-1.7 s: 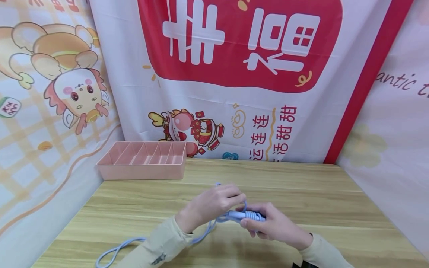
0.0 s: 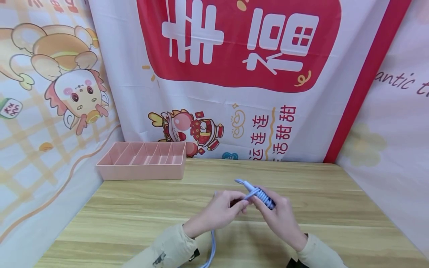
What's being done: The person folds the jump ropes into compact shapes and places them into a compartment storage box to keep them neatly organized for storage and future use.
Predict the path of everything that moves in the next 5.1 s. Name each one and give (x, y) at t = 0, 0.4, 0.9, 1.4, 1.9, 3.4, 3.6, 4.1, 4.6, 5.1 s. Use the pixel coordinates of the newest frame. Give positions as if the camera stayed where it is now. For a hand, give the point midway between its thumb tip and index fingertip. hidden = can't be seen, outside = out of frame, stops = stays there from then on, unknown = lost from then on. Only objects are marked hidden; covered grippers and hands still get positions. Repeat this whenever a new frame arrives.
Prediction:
light blue jump rope: (260, 196) (259, 194) (258, 195) (261, 194) (262, 194) (268, 192) (268, 193) (265, 197) (256, 208) (253, 216)
left hand: (246, 205) (248, 199) (248, 202) (251, 205) (251, 204) (242, 196) (241, 196) (236, 193) (234, 195) (234, 198)
right hand: (250, 193) (248, 194) (249, 194) (250, 197) (252, 196) (258, 192) (258, 194) (256, 199) (246, 212) (243, 222)

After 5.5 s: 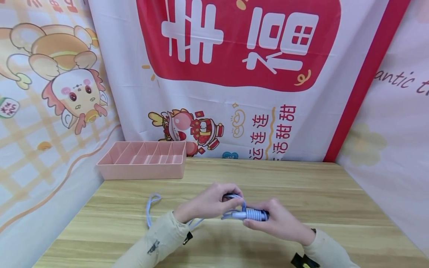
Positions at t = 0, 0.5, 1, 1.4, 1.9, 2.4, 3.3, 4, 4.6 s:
light blue jump rope: (252, 214) (253, 210) (260, 199) (261, 198) (261, 196) (261, 196) (260, 196) (259, 200) (265, 200)
left hand: (240, 202) (242, 205) (246, 197) (243, 197) (245, 197) (246, 200) (246, 207) (247, 211) (249, 207)
right hand: (238, 216) (238, 208) (246, 195) (249, 194) (250, 193) (251, 193) (248, 193) (247, 198) (257, 195)

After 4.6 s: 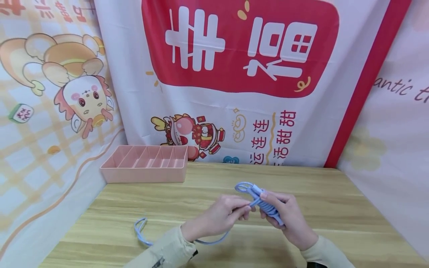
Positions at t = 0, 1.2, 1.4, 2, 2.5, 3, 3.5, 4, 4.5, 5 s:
light blue jump rope: (264, 203) (253, 219) (252, 219) (252, 215) (261, 201) (263, 196) (264, 195) (266, 197) (258, 203) (259, 209)
left hand: (248, 211) (235, 200) (235, 200) (240, 205) (248, 203) (245, 200) (247, 202) (248, 202) (245, 204) (245, 208)
right hand: (256, 198) (243, 222) (242, 226) (239, 212) (248, 196) (254, 192) (256, 191) (257, 192) (250, 193) (248, 197)

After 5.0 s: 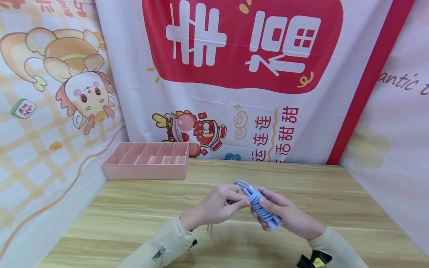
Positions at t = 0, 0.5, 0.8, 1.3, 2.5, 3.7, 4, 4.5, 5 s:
light blue jump rope: (261, 205) (260, 207) (261, 204) (263, 204) (265, 207) (254, 217) (255, 211) (258, 204) (262, 196)
left hand: (247, 204) (249, 210) (250, 206) (247, 205) (238, 206) (244, 202) (246, 201) (245, 199) (244, 194)
right hand: (250, 193) (247, 203) (248, 199) (251, 199) (254, 204) (244, 223) (241, 213) (243, 204) (249, 194)

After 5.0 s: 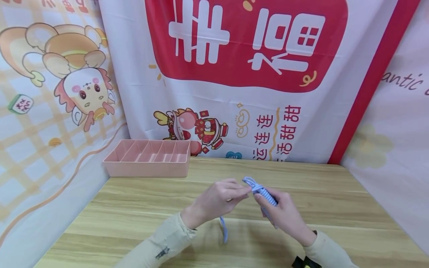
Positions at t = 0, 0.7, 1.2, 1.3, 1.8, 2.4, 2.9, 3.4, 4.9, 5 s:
light blue jump rope: (264, 196) (268, 194) (269, 195) (270, 195) (267, 199) (267, 201) (268, 201) (265, 211) (255, 222) (255, 221)
left hand: (246, 194) (246, 194) (246, 196) (246, 195) (246, 197) (248, 200) (245, 201) (233, 213) (239, 205) (239, 206)
right hand: (251, 193) (256, 192) (257, 191) (257, 191) (255, 191) (254, 194) (256, 191) (255, 211) (244, 228) (243, 228)

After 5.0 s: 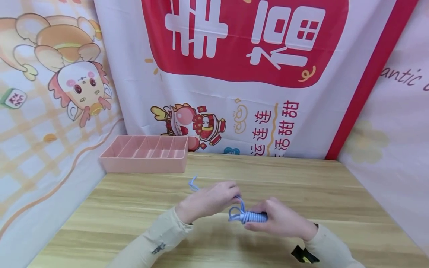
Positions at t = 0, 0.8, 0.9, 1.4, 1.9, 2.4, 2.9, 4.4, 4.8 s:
light blue jump rope: (253, 217) (258, 201) (259, 199) (262, 198) (261, 200) (263, 204) (267, 194) (270, 195) (271, 194)
left hand: (237, 202) (244, 195) (244, 193) (246, 189) (248, 187) (250, 191) stops
right hand: (241, 224) (242, 200) (243, 197) (247, 190) (248, 190) (245, 193) (253, 186) (260, 186) (264, 184)

